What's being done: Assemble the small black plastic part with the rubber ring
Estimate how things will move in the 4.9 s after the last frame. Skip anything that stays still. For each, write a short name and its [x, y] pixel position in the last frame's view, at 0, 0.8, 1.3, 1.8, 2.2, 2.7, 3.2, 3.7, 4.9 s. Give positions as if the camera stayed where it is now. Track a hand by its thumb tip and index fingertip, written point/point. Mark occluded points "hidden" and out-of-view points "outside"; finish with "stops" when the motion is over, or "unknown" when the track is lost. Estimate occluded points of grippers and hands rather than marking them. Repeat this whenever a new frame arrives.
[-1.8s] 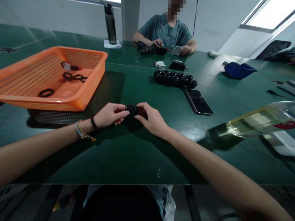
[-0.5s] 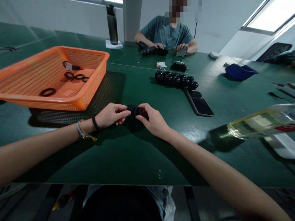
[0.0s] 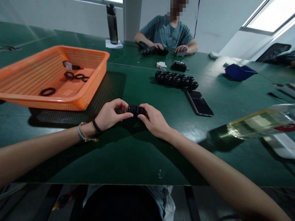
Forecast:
black plastic ball-joint part with rubber ring: [134, 110] [135, 113] [133, 116] [132, 115] [132, 116] [132, 116] [133, 112] [126, 113] [147, 73]
left hand: [133, 116]/[129, 111] [136, 118]/[137, 113] [134, 121]/[136, 112] [136, 123]/[135, 113] [135, 123]/[136, 111] [135, 123]/[135, 114] [136, 118]/[137, 106] [136, 120]/[134, 102] [136, 122]/[136, 112]
right hand: [139, 115]/[137, 110] [137, 119]/[137, 110] [138, 112]/[137, 121] [137, 117]/[135, 114] [137, 115]/[136, 118] [136, 118]/[135, 115] [140, 114]/[138, 112] [135, 121]/[128, 115] [148, 74]/[149, 71]

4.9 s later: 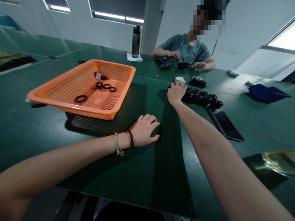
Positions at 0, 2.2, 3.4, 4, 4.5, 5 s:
black plastic ball-joint part with rubber ring: [171, 88] [177, 89] stops
small black plastic part: hidden [160, 135] [171, 120] [178, 122] [176, 116] [166, 120]
small black plastic part: hidden hidden hidden hidden [159, 121] [155, 111]
right hand: [170, 88]/[170, 85] [157, 135]/[152, 134] [167, 123]/[167, 118] [169, 128]/[168, 116] [174, 117]/[175, 113] [162, 124]/[162, 118]

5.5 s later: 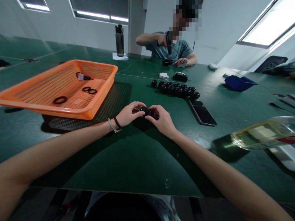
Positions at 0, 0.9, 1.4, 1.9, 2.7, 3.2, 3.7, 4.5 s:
small black plastic part: [150, 112] [146, 119] stops
small black plastic part: [143, 110] [136, 117] stops
left hand: [145, 113]/[146, 108] [139, 123]/[140, 116] stops
right hand: [146, 117]/[148, 111] [144, 124]/[142, 117] [143, 124]/[141, 117] [144, 126]/[142, 119] [143, 124]/[142, 118] stops

